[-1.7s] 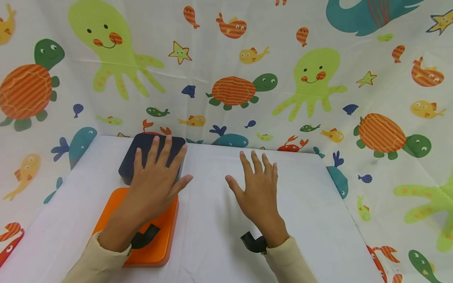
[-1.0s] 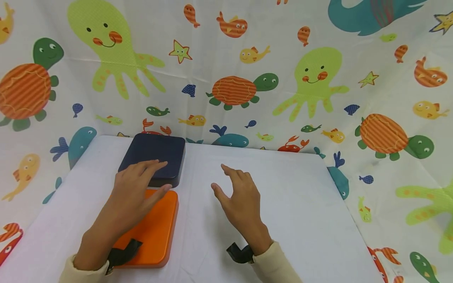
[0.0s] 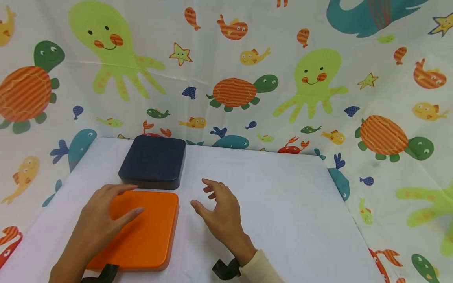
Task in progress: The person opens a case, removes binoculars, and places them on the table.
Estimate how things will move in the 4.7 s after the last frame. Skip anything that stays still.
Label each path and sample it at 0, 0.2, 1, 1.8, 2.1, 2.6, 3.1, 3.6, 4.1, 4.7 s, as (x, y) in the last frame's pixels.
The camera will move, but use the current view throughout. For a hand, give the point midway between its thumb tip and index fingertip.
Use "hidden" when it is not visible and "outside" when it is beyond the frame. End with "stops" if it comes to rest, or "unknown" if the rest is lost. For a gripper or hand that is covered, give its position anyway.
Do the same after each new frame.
left hand: (136, 201) (128, 204) (108, 211) (104, 215) (106, 213) (106, 213) (106, 214) (104, 213) stops
right hand: (192, 191) (187, 195) (171, 209) (166, 217) stops

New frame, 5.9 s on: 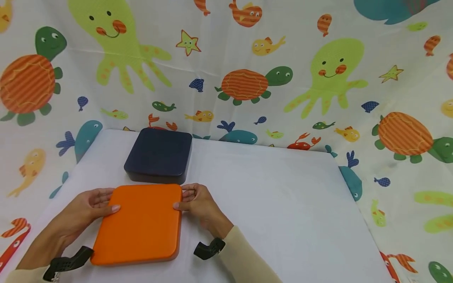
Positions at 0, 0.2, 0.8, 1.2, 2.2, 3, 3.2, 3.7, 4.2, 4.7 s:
orange square lid: (140, 221) (139, 221) (139, 221) (138, 225) (163, 217) (211, 215) (219, 215) (229, 215) (237, 218) (235, 222)
left hand: (110, 198) (108, 197) (103, 215) (102, 222) (126, 211) (181, 213) (190, 211) (201, 213) (208, 213) (208, 217)
right hand: (172, 198) (172, 198) (171, 209) (170, 215) (196, 209) (240, 213) (247, 213) (256, 214) (263, 217) (260, 220)

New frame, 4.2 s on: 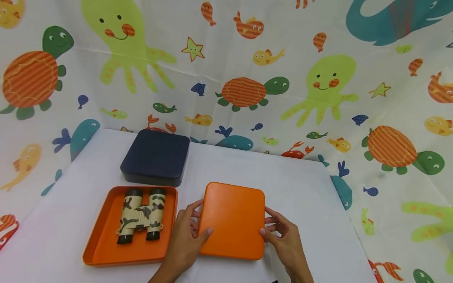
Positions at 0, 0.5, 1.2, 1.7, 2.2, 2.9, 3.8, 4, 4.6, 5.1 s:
orange square lid: (233, 219) (231, 223) (228, 224) stops
left hand: (204, 215) (203, 219) (201, 222) (201, 224) (207, 225) (187, 222) (132, 213) (130, 213) (127, 214) (128, 218)
right hand: (257, 220) (254, 223) (251, 227) (250, 227) (250, 222) (222, 216) (175, 209) (166, 210) (145, 217) (139, 219)

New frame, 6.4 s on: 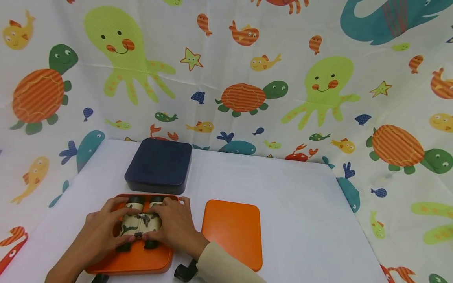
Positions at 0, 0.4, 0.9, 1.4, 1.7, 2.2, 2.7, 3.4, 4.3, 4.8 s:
camouflage binoculars: (141, 223) (140, 223) (143, 222) (167, 219) (181, 219) (204, 219) (226, 223) (253, 229) (280, 229) (290, 232)
left hand: (134, 227) (131, 226) (133, 226) (157, 225) (171, 224) (195, 223) (217, 227) (246, 232) (274, 231) (283, 233)
right hand: (138, 226) (137, 225) (141, 225) (165, 223) (179, 224) (203, 224) (225, 228) (252, 233) (281, 233) (291, 236)

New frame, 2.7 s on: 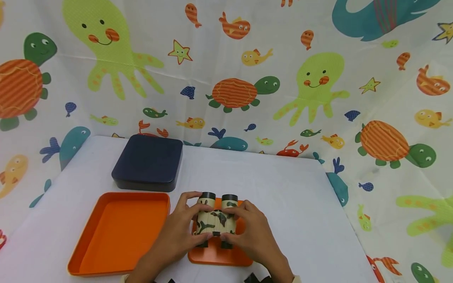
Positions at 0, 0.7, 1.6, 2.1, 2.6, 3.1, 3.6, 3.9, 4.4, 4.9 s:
camouflage binoculars: (217, 221) (244, 226) (271, 225) (281, 228) (286, 229) stops
left hand: (209, 225) (237, 229) (265, 227) (274, 229) (280, 229) (282, 229) (279, 229) (277, 227) (267, 215) (238, 198)
right hand: (216, 226) (243, 230) (272, 229) (282, 232) (289, 233) (291, 233) (293, 234) (296, 228) (286, 210) (266, 194)

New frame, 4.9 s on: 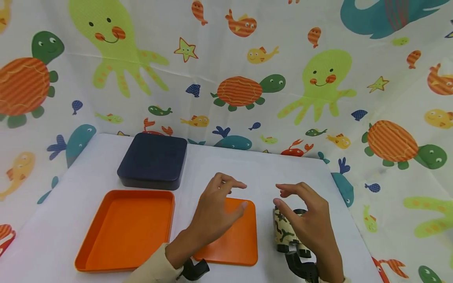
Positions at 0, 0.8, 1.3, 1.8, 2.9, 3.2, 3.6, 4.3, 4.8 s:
navy square lid: (153, 156) (153, 156) (153, 156) (153, 156) (153, 156) (153, 156) (153, 156) (153, 155) (163, 154)
left hand: (242, 197) (180, 164) (161, 155) (148, 150) (129, 149) (130, 149) (129, 151) (128, 151) (139, 150)
right hand: (272, 194) (220, 169) (194, 158) (182, 153) (174, 154) (175, 155) (175, 155) (176, 153) (186, 152)

